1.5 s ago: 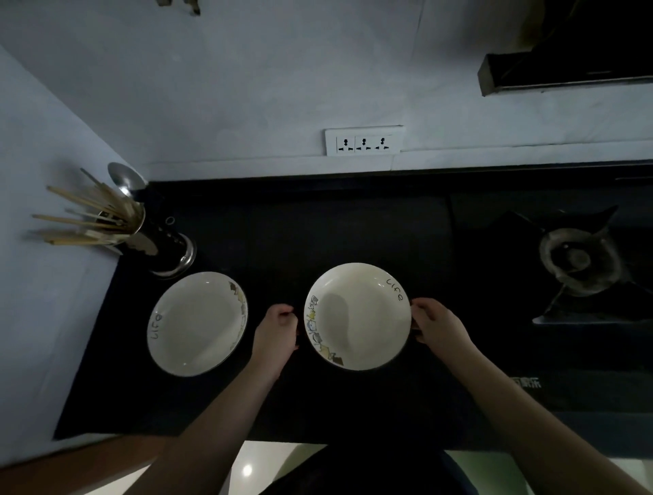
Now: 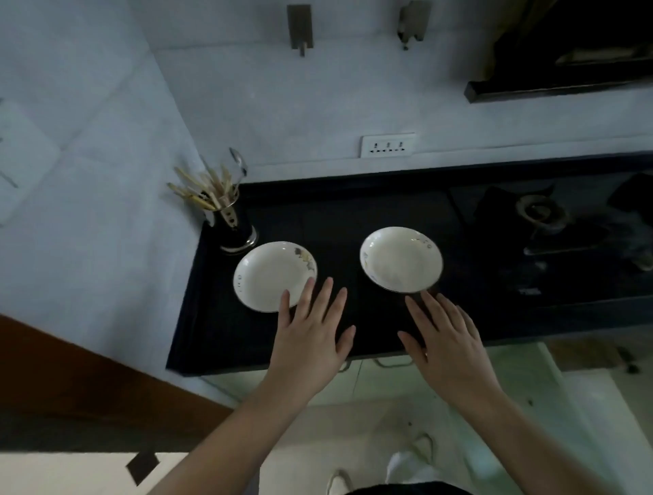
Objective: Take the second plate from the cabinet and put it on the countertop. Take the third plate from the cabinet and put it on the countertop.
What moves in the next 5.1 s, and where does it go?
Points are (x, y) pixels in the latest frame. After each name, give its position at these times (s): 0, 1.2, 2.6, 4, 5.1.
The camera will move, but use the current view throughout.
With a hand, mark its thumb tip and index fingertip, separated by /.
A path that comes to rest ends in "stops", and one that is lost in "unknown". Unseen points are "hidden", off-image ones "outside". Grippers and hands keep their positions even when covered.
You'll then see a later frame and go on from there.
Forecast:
left hand: (353, 325)/(343, 287) outside outside outside outside
right hand: (403, 332)/(414, 306) outside outside outside outside

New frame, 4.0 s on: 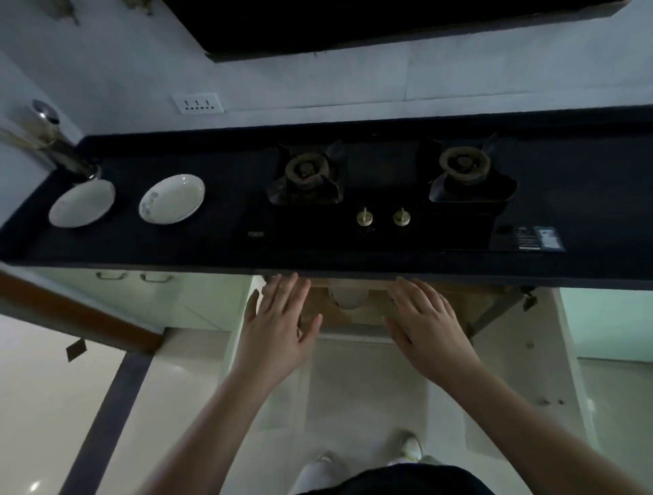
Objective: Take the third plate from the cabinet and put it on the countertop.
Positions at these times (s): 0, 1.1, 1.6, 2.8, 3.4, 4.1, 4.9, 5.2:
white plate with cartoon rim: (349, 296) (349, 296) (349, 296) (349, 296) (349, 296) (348, 298) (345, 313) (341, 327)
left hand: (318, 316)/(303, 285) (310, 316)/(298, 295) (325, 320)/(317, 307) (341, 308)/(337, 293) (322, 293)/(319, 292) (326, 294)/(333, 296) (325, 314)/(327, 310) (319, 332)/(321, 325)
right hand: (387, 318)/(391, 287) (338, 326)/(338, 303) (343, 327)/(341, 310) (361, 315)/(357, 301) (367, 288)/(368, 282) (368, 290)/(366, 291) (370, 307)/(365, 303) (370, 319)/(364, 315)

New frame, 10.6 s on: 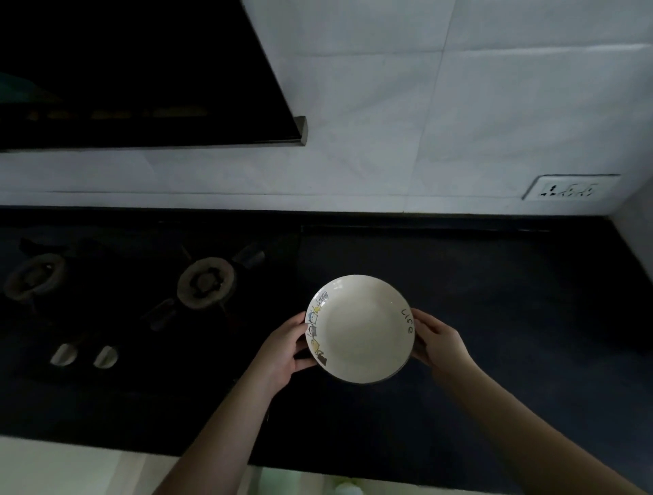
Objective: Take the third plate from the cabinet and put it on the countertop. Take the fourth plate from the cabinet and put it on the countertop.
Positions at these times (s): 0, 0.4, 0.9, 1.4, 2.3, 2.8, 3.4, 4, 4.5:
left hand: (313, 324)/(321, 311) (318, 317)/(326, 305) (326, 316)/(334, 304) (314, 313)/(313, 305) (376, 392)/(362, 350) outside/(383, 458) outside unknown
right hand: (412, 320)/(407, 311) (409, 319)/(405, 312) (416, 320)/(411, 313) (431, 324)/(420, 320) (479, 403)/(484, 359) outside/(525, 441) outside outside unknown

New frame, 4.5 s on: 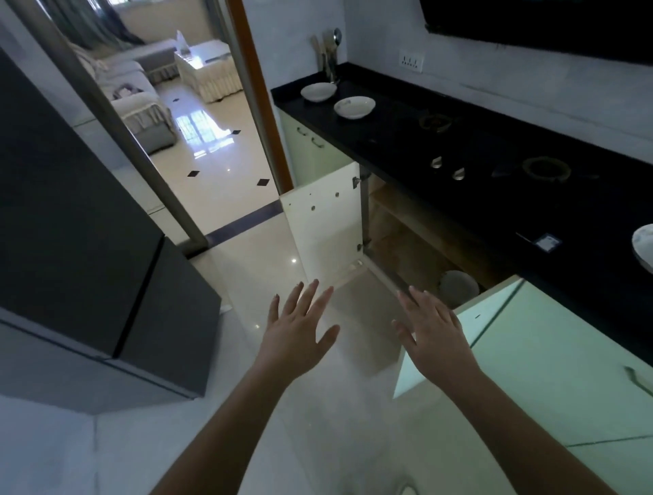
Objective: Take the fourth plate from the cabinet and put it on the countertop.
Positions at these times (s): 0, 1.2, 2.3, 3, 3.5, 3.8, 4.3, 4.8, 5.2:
left hand: (339, 323)/(327, 283) (264, 230)/(272, 209) (343, 167)/(355, 157) (383, 194)/(394, 189) (400, 230)/(408, 228) (407, 250)/(415, 245) (417, 277)/(426, 269) (429, 281)/(438, 272) (433, 273)/(437, 269)
right hand: (396, 320)/(400, 291) (307, 247)/(321, 229) (367, 186)/(385, 178) (390, 207)/(409, 205) (411, 240)/(426, 238) (422, 264)/(435, 263) (436, 286)/(447, 281) (441, 296)/(453, 290) (463, 300)/(470, 303)

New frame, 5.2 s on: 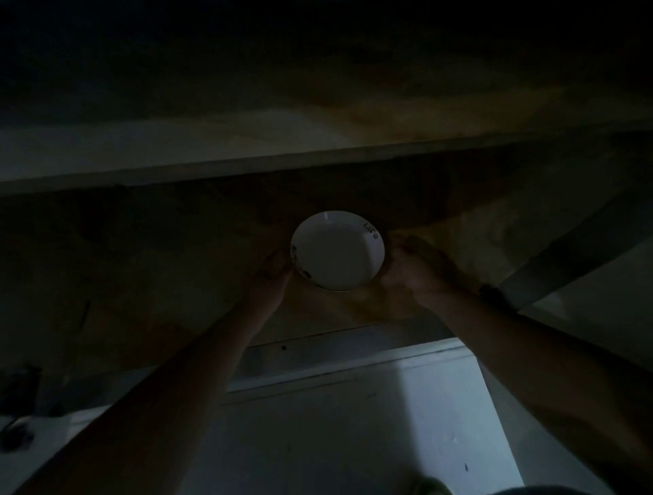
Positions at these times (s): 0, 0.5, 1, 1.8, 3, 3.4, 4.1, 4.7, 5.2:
white dark-edged cartoon plate: (338, 250) (332, 251) (330, 261) (298, 285) hidden hidden hidden hidden hidden
left hand: (287, 267)/(279, 253) (270, 239)/(294, 249) (267, 244)/(292, 255) (242, 287)/(251, 280) unknown
right hand: (391, 255)/(394, 247) (395, 231)/(374, 234) (380, 237)/(362, 242) (359, 271)/(352, 263) unknown

